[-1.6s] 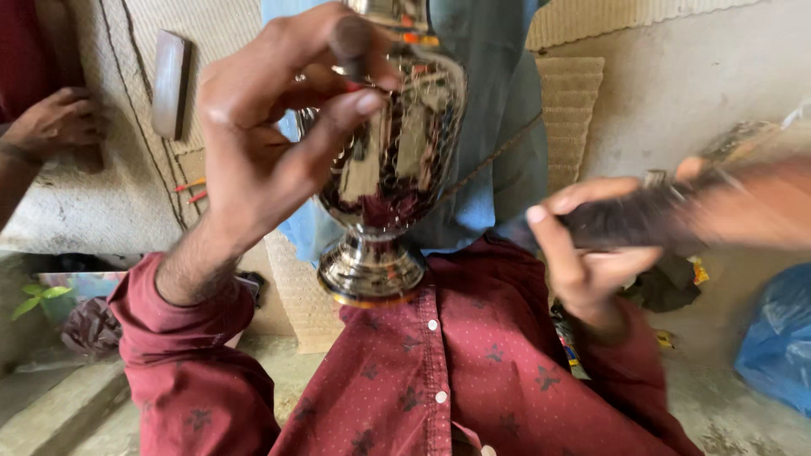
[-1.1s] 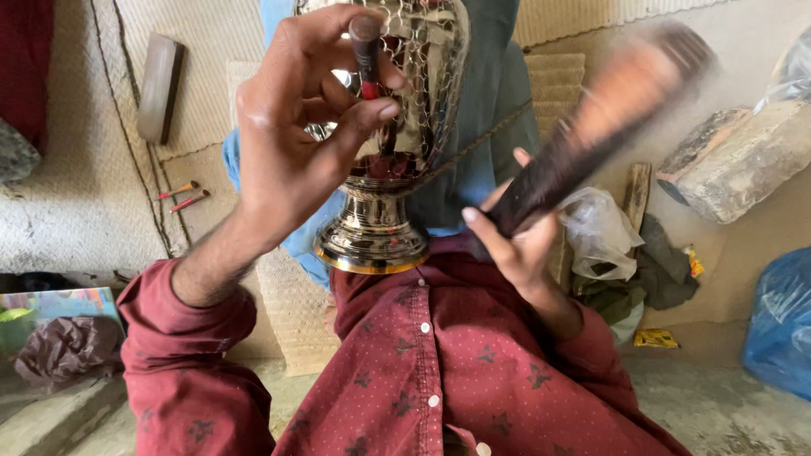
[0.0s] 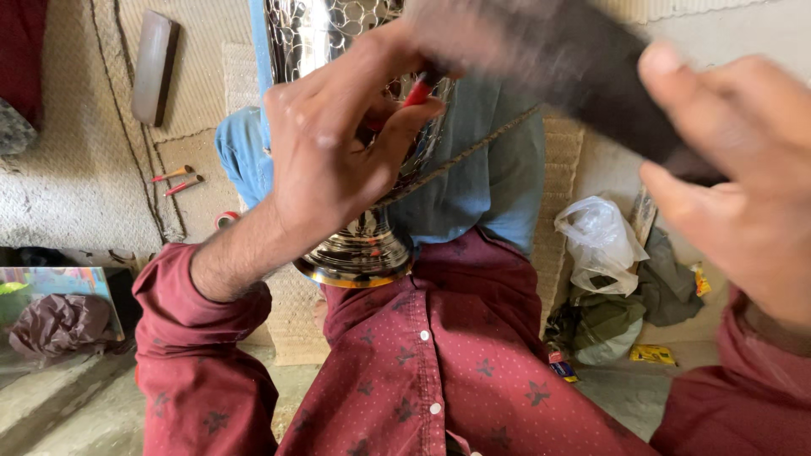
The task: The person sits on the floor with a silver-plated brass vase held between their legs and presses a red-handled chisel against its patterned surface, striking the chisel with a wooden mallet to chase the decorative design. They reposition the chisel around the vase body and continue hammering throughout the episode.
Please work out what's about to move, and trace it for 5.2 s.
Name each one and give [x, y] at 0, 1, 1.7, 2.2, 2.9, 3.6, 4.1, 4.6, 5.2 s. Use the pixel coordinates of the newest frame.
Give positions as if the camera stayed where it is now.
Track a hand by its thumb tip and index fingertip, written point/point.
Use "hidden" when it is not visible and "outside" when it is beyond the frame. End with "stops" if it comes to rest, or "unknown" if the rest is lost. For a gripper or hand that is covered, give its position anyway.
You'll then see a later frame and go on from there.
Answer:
red-handled metal chisel: [419, 91] [475, 122] [478, 175] [499, 131] [460, 95] [403, 94] [385, 104] [462, 115] [478, 157]
dark wooden mallet: [564, 70] [636, 129] [648, 240] [592, 194] [667, 100] [780, 75] [682, 72] [622, 120] [594, 181]
left hand: [426, 101]/[424, 45] [451, 153]/[530, 80] [458, 183]/[548, 180] [480, 144]/[543, 113] [447, 116]/[501, 46] [400, 101]/[395, 35] [404, 101]/[367, 55] [442, 138]/[498, 68] [451, 189]/[542, 145]
right hand: [654, 157]/[700, 75] [563, 208]/[645, 139] [536, 229]/[628, 229] [523, 219]/[588, 194] [596, 174]/[657, 115] [716, 137]/[715, 119] [709, 144]/[704, 115] [618, 187]/[700, 99] [539, 225]/[617, 184]

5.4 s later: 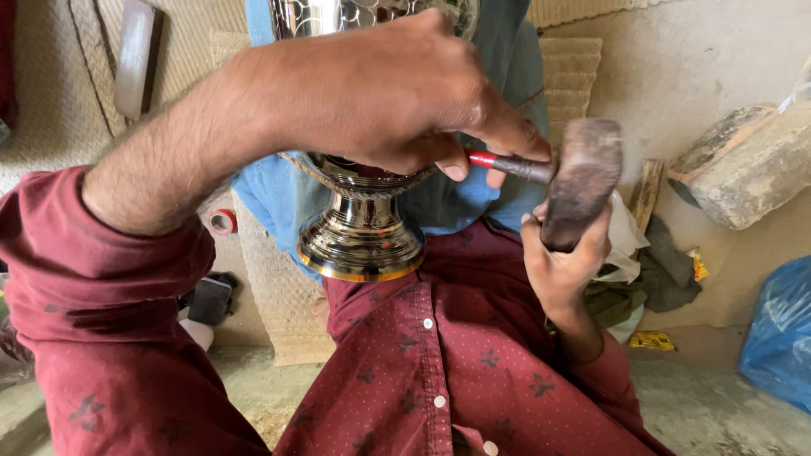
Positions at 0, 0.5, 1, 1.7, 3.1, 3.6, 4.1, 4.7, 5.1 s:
red-handled metal chisel: [487, 160] [484, 168] [458, 76] [420, 83] [431, 103] [455, 109] [474, 139] [474, 185] [510, 150]
dark wooden mallet: [580, 185] [619, 244] [635, 150] [628, 74] [665, 76] [710, 105] [645, 146] [588, 228] [619, 264]
left hand: [457, 175]/[550, 166] [461, 176]/[558, 168] [443, 103]/[503, 15] [410, 97]/[414, 25] [424, 109]/[437, 51] [432, 124]/[478, 75] [450, 149]/[528, 112] [441, 191]/[529, 199] [485, 172]/[563, 168]
right hand: [527, 219]/[572, 194] [546, 213]/[600, 215] [570, 193]/[662, 168] [687, 133]/[715, 70] [693, 150]/[705, 146] [641, 170]/[706, 94] [584, 206]/[709, 160] [537, 218]/[585, 216] [536, 203]/[563, 207]

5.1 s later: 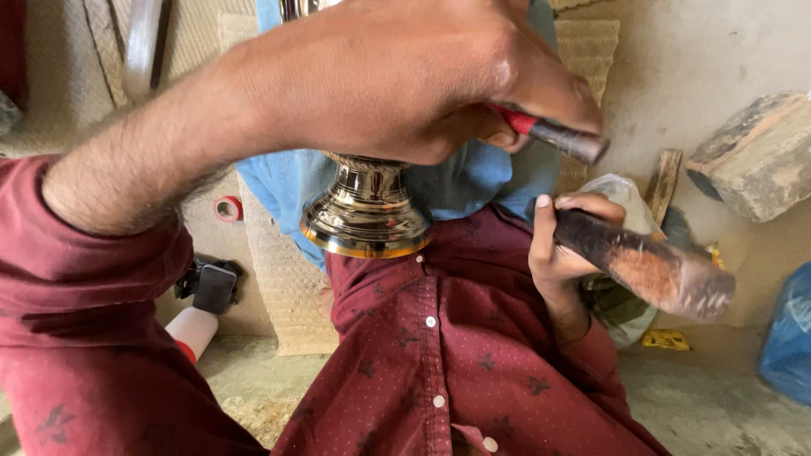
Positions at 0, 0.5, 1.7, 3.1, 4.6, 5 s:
red-handled metal chisel: [525, 123] [494, 153] [398, 60] [481, 115] [498, 144] [494, 139]
dark wooden mallet: [634, 257] [640, 229] [684, 138] [713, 134] [655, 219] [581, 177]
left hand: [497, 148]/[581, 141] [469, 170]/[558, 170] [421, 75]/[392, 31] [453, 129]/[515, 88] [475, 164]/[541, 152] [467, 140]/[553, 137]
right hand: [548, 193]/[576, 197] [541, 207]/[587, 203] [572, 186]/[688, 165] [607, 193]/[732, 154] [539, 202]/[635, 208] [530, 201]/[601, 183]

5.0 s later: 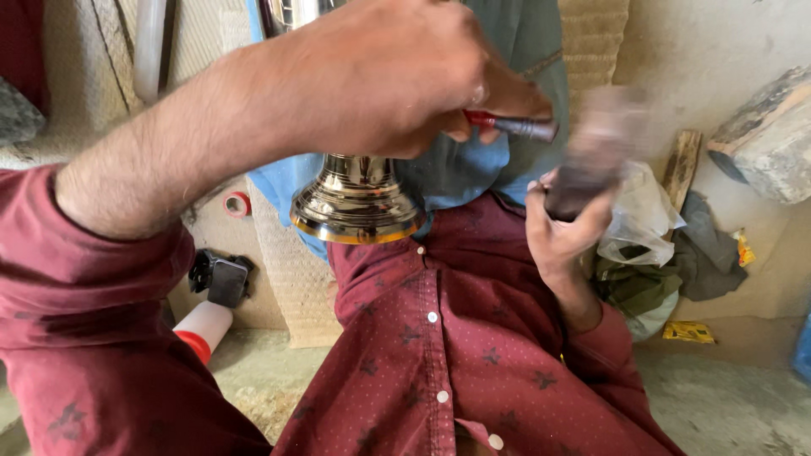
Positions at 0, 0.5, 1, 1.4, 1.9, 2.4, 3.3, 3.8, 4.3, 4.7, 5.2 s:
red-handled metal chisel: [489, 120] [501, 105] [398, 78] [434, 78] [490, 103] [478, 135] [497, 110] [487, 124] [509, 81] [466, 80] [390, 82]
dark wooden mallet: [593, 162] [694, 149] [645, 86] [612, 80] [658, 127] [558, 164] [594, 169] [586, 165] [675, 110] [735, 111] [586, 65]
left hand: [462, 123]/[551, 115] [451, 117]/[531, 75] [402, 79]/[381, 45] [425, 89]/[455, 48] [469, 123]/[537, 69] [465, 150]/[525, 136] [488, 125]/[527, 102] [465, 132]/[535, 124] [451, 98]/[519, 47] [421, 96]/[461, 60] [407, 81]/[378, 42]
right hand: [540, 189]/[614, 168] [570, 187]/[687, 149] [666, 151]/[737, 104] [677, 154]/[721, 91] [564, 187]/[675, 131] [527, 207]/[571, 181] [525, 193]/[616, 176] [531, 193]/[620, 182] [577, 175]/[684, 119] [663, 137]/[776, 93] [679, 124]/[692, 36]

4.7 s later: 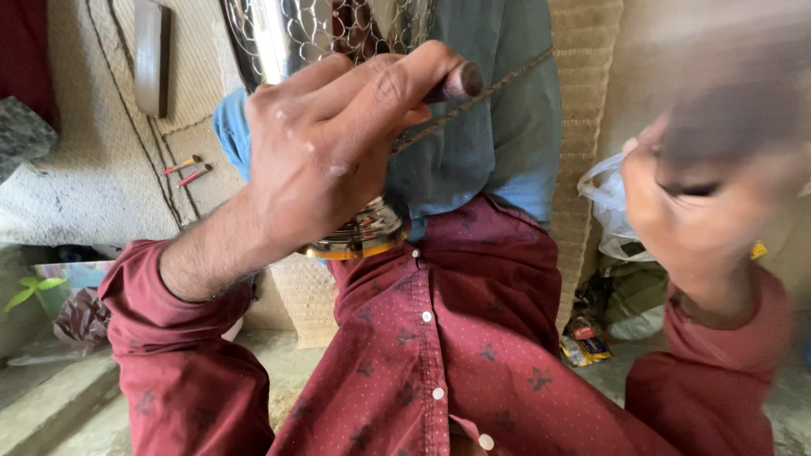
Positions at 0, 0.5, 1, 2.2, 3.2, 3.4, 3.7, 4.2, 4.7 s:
red-handled metal chisel: [444, 91] [369, 97] [380, 104] [471, 130] [476, 142] [478, 128] [492, 94] [420, 80] [383, 100]
dark wooden mallet: [729, 108] [572, 66] [542, 78] [637, 161] [614, 173] [620, 161] [569, 126] [674, 64] [740, 69]
left hand: [402, 108]/[435, 74] [388, 93]/[351, 60] [393, 106]/[375, 74] [455, 152]/[499, 119] [446, 140]/[521, 137] [455, 118]/[528, 112] [434, 114]/[519, 59] [390, 88]/[426, 39] [385, 96]/[382, 72]
right hand: [659, 133]/[765, 93] [672, 121]/[674, 37] [679, 156]/[684, 79] [528, 209]/[624, 169] [518, 207]/[602, 185] [524, 204]/[622, 173] [540, 190]/[601, 128] [616, 127]/[649, 69] [683, 133]/[670, 133]

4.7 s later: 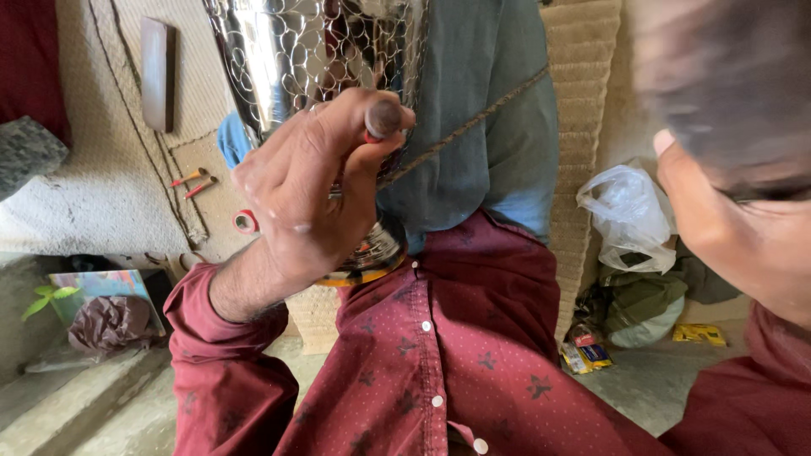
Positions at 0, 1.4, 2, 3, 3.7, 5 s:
red-handled metal chisel: [378, 129] hidden [397, 104] [457, 124] [459, 174] [463, 159]
dark wooden mallet: [735, 89] [484, 166] [627, 65] [613, 155] [585, 201] [592, 199]
left hand: [380, 124]/[376, 105] [353, 133]/[317, 142] [405, 119]/[399, 79] [441, 155]/[520, 96] [449, 187]/[520, 189] [441, 160]/[510, 153]
right hand: [679, 150]/[666, 150] [641, 141]/[559, 132] [646, 138]/[685, 52] [523, 197]/[562, 182] [499, 212]/[549, 201] [520, 204]/[588, 191]

